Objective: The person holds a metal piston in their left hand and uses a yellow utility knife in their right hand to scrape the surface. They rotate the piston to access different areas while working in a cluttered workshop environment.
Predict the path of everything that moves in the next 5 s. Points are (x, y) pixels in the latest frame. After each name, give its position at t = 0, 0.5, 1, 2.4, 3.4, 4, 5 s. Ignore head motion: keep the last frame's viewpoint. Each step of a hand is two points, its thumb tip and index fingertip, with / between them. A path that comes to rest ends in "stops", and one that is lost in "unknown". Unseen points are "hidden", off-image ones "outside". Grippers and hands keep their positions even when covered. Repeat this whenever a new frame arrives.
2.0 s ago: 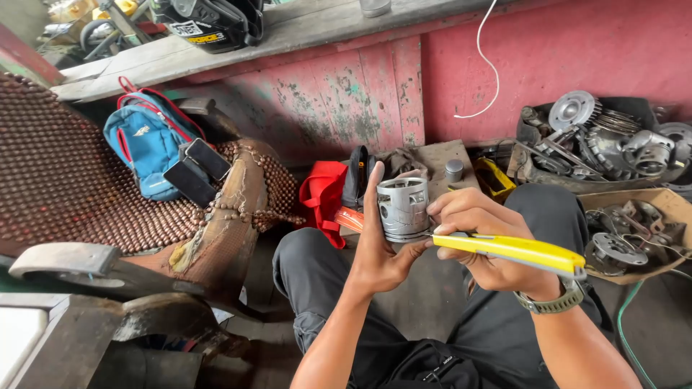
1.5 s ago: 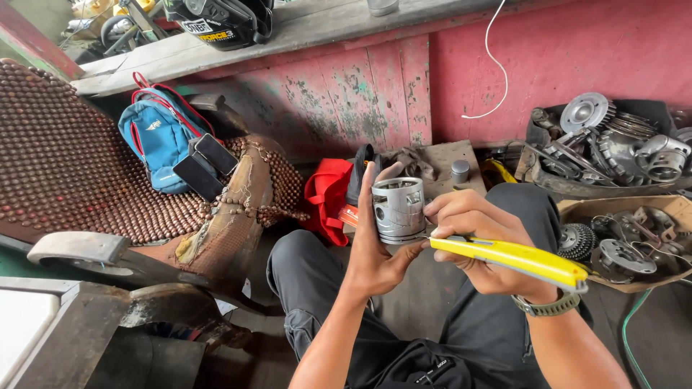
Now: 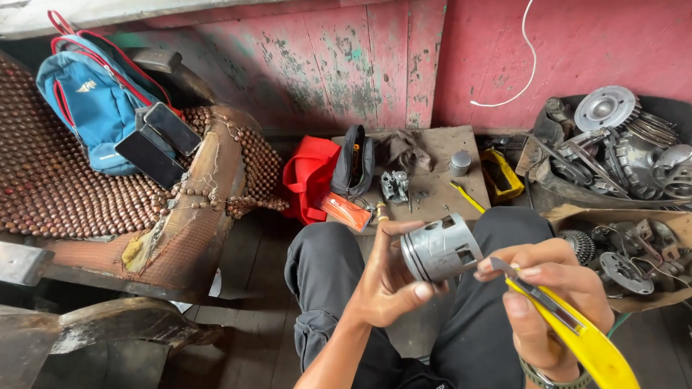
grey metal piston: (440, 250) (409, 225) (398, 231) (398, 234) (399, 234) (403, 237) (405, 239)
yellow utility knife: (568, 322) (493, 300) (486, 253) (455, 251) (451, 254) (466, 243) (476, 241)
left hand: (429, 290)/(421, 232) (378, 233)/(392, 200) (366, 216)/(394, 195) (369, 217)/(402, 206) (373, 216)/(402, 206) (375, 220)/(408, 205) (375, 218)/(413, 206)
right hand: (516, 294)/(529, 276) (441, 268)/(445, 253) (442, 235)/(442, 215) (414, 232)/(420, 220) (411, 235)/(416, 224) (424, 227)/(426, 223) (430, 226)/(431, 220)

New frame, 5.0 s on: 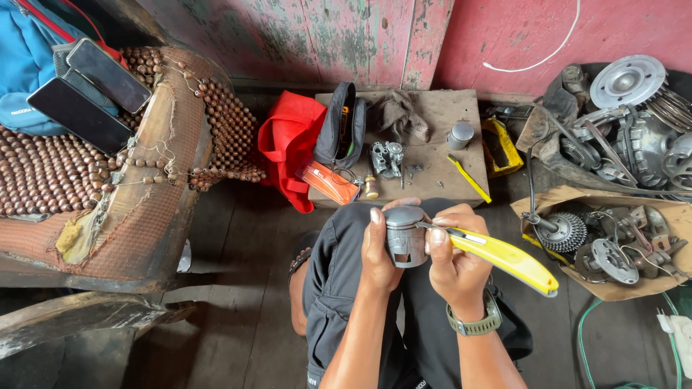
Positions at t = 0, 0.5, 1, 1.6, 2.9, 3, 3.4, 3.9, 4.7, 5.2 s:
yellow utility knife: (493, 253) (496, 254) (482, 257) (475, 262) (480, 262) (481, 262) (486, 262) (470, 268) stops
left hand: (371, 211)/(415, 197) (389, 220)/(411, 192) (378, 217)/(408, 195) (378, 214)/(412, 202) (374, 215)/(411, 200) (375, 216)/(411, 200) (377, 216)/(414, 197) (380, 219)/(403, 188) (376, 214)/(405, 193) (373, 213)/(404, 193)
right hand: (439, 231)/(440, 222) (442, 232)/(443, 223) (430, 233)/(433, 223) (425, 239)/(427, 226) (430, 241)/(433, 225) (433, 238)/(437, 225) (434, 239)/(438, 225) (422, 240)/(425, 229) stops

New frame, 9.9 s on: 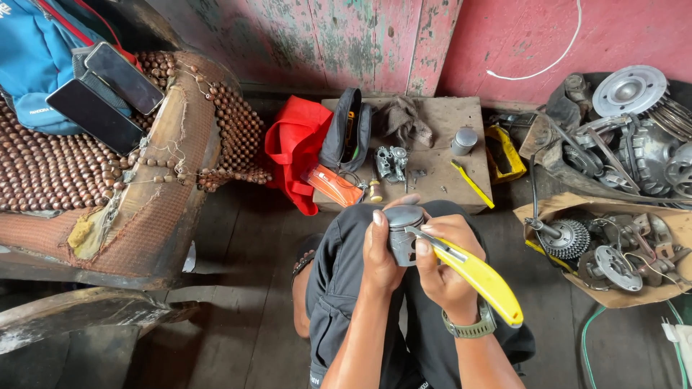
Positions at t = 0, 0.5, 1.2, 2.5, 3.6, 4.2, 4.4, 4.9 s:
yellow utility knife: (469, 269) (469, 270) (480, 270) (495, 273) (482, 262) (479, 264) (485, 262) (486, 263)
right hand: (422, 239)/(427, 230) (422, 240)/(427, 229) (431, 238)/(436, 229) (441, 243)/(452, 231) (437, 235)/(446, 223) (433, 238)/(441, 225) (438, 234)/(448, 223) (438, 235)/(448, 225)

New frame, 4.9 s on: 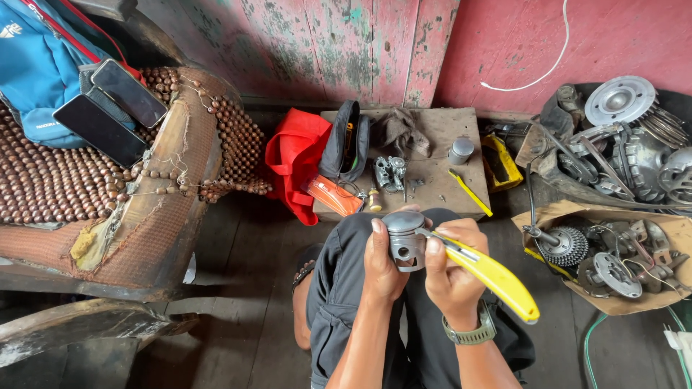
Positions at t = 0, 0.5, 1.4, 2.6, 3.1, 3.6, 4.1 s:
yellow utility knife: (482, 269) (478, 269) (487, 265) (484, 275) (511, 261) (506, 256) (487, 270)
right hand: (435, 242)/(445, 233) (427, 245)/(437, 233) (438, 241)/(444, 234) (436, 248)/(443, 236) (463, 241)/(461, 234) (459, 238)/(459, 230) (437, 243)/(446, 233)

